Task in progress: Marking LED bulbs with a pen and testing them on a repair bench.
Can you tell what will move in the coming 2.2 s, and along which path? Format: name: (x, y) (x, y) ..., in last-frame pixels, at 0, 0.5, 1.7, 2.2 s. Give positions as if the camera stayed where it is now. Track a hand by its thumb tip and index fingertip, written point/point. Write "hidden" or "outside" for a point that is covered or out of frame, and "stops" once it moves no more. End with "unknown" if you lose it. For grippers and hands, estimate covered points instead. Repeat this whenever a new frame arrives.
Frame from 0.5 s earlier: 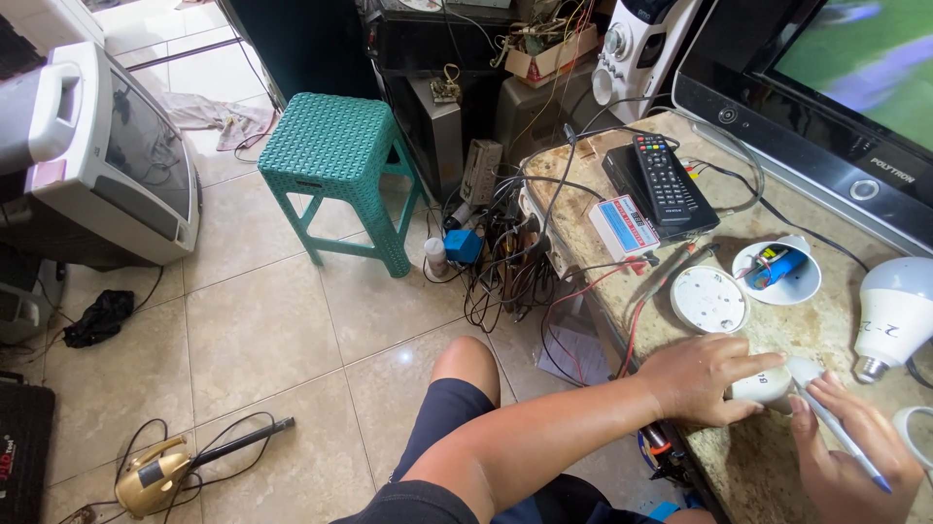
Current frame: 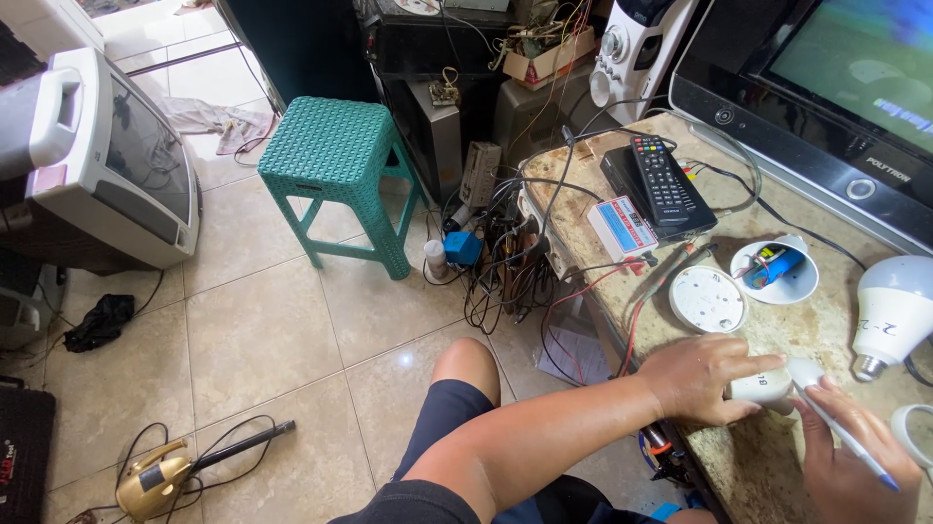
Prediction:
small white LED bulb: (764, 383) (790, 388) (770, 421) (772, 422)
white and blue pen: (845, 435) outside (797, 378) (797, 378)
left hand: (752, 412)/(783, 361) (759, 412)/(784, 359) (749, 415)/(751, 384) (747, 403)/(755, 387)
right hand: (791, 403)/(808, 387) (905, 416)/(912, 410) (728, 426)/(775, 385) (728, 427)/(774, 386)

